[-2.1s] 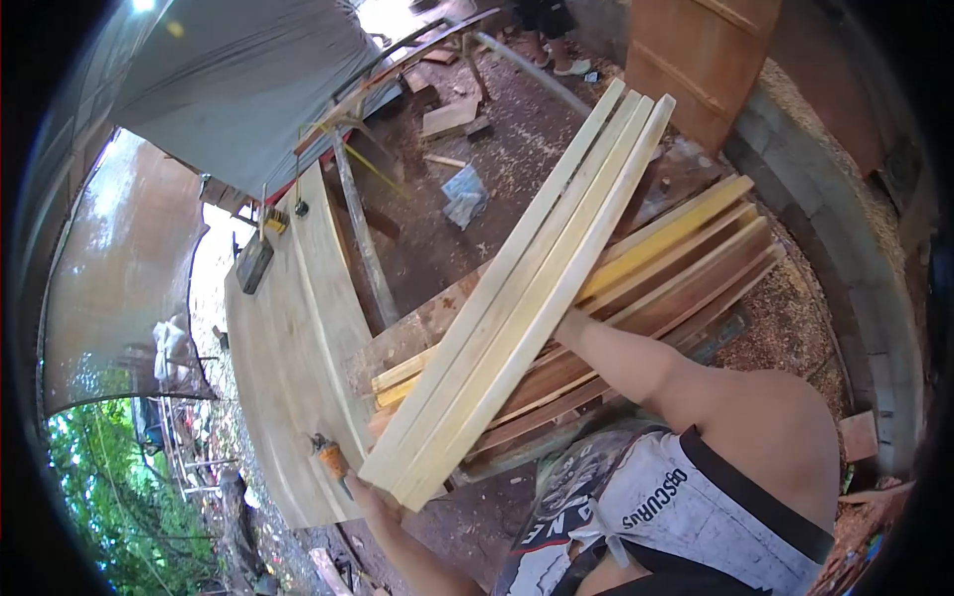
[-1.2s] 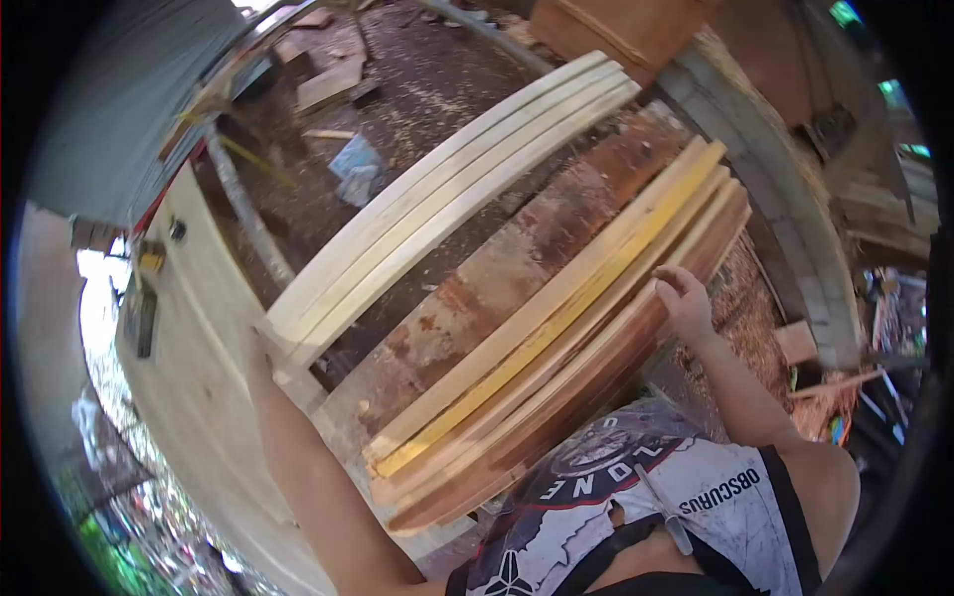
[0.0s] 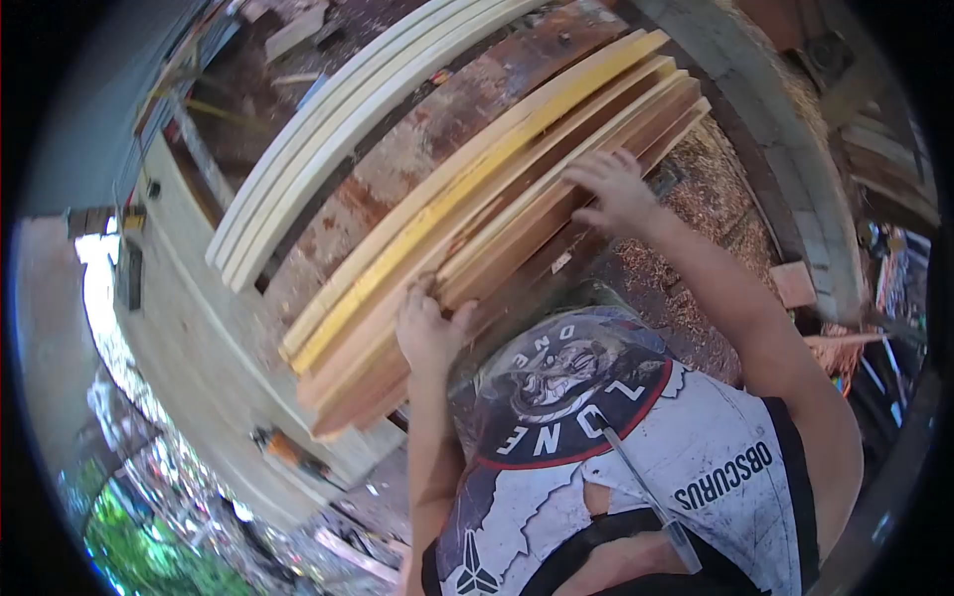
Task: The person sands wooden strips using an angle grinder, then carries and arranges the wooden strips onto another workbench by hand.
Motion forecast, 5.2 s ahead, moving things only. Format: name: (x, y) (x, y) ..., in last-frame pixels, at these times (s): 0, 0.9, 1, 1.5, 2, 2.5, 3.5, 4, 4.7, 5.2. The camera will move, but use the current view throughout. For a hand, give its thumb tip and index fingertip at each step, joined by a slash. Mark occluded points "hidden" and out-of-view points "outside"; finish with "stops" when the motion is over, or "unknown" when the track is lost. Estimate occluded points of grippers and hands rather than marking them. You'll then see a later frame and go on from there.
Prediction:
reddish-brown wooden strip with pale edge: (522, 253) (523, 270) (524, 271) (521, 263) (542, 249) stops
bunch of tan wooden strips: (510, 226) (503, 237) (505, 239) (501, 236) (514, 197) stops
wide reddish-brown wooden strip: (484, 209) (484, 209) (484, 209) (484, 209) (480, 208) (466, 216) (487, 202) (509, 170) (479, 169) (479, 169)
left hand: (468, 297)/(440, 292) (468, 339)/(466, 339) (473, 337)/(469, 342) (488, 327)/(464, 336) (432, 255)/(412, 268) (481, 256)/(459, 262) (306, 379)/(293, 387) (334, 347)/(322, 364) (466, 282)/(446, 289) (509, 299)/(486, 298)
right hand: (577, 214)/(568, 172) (607, 215)/(591, 196) (609, 214)/(591, 196) (613, 201)/(594, 181) (558, 154)/(553, 113) (557, 145)/(555, 105) (531, 192)/(557, 133) (581, 131)/(611, 92) (585, 142)/(603, 93) (687, 240)/(692, 231)

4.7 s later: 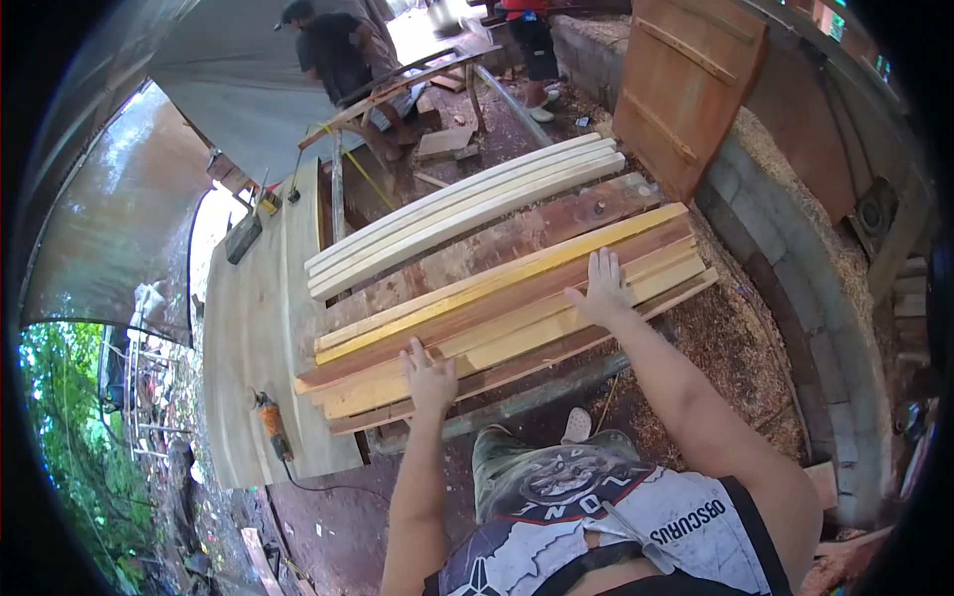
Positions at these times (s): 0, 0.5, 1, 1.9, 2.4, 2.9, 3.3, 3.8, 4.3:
reddish-brown wooden strip with pale edge: (534, 359) (534, 359) (528, 363) (563, 371) (557, 372) (588, 367) (618, 355) (610, 367) (563, 369)
left hand: (452, 358)/(440, 360) (482, 390)/(469, 386) (551, 401)/(538, 393) (588, 373)/(568, 382) (519, 365)/(504, 392) (519, 388)/(517, 392) (510, 408)/(523, 382) (519, 414)/(527, 386) (512, 370)/(499, 389)
right hand: (573, 285)/(600, 249) (672, 402)/(682, 397) (668, 540)/(669, 543) (747, 399)/(746, 405) (730, 307)/(725, 313) (736, 296)/(733, 281) (744, 293)/(739, 281) (737, 297)/(727, 295) (710, 297)/(702, 300)

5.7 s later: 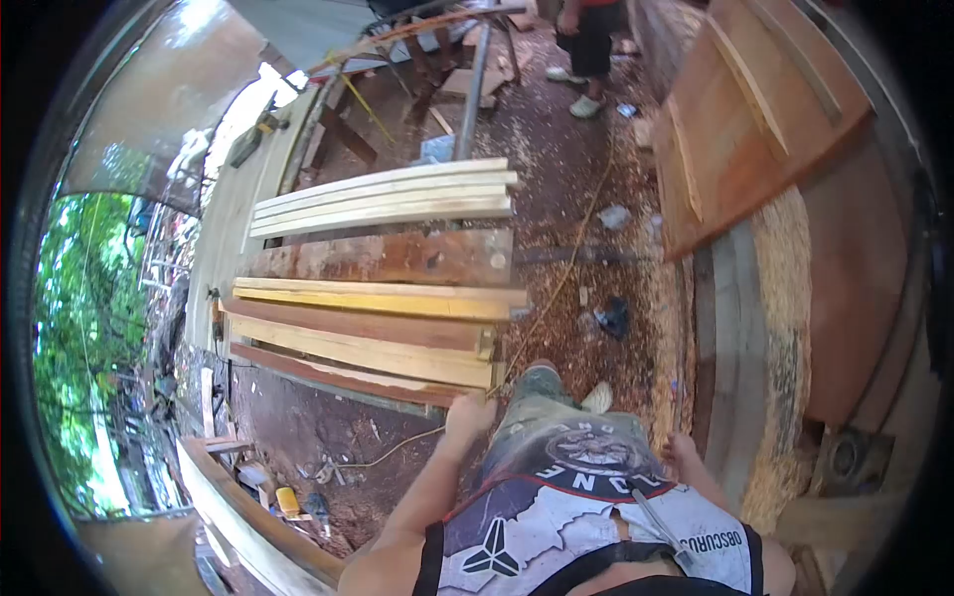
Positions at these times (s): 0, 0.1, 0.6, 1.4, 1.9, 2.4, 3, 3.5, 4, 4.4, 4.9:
left hand: (493, 395)/(478, 399) (518, 388)/(506, 395) (581, 173)/(574, 175) (574, 166)/(569, 179) (561, 114)/(561, 119) (614, 68)/(607, 76) outside outside outside outside outside
right hand: (667, 427)/(664, 433) (669, 411)/(666, 418) (689, 263)/(688, 268) (711, 132)/(710, 138) outside outside outside outside outside/(770, 5) outside outside

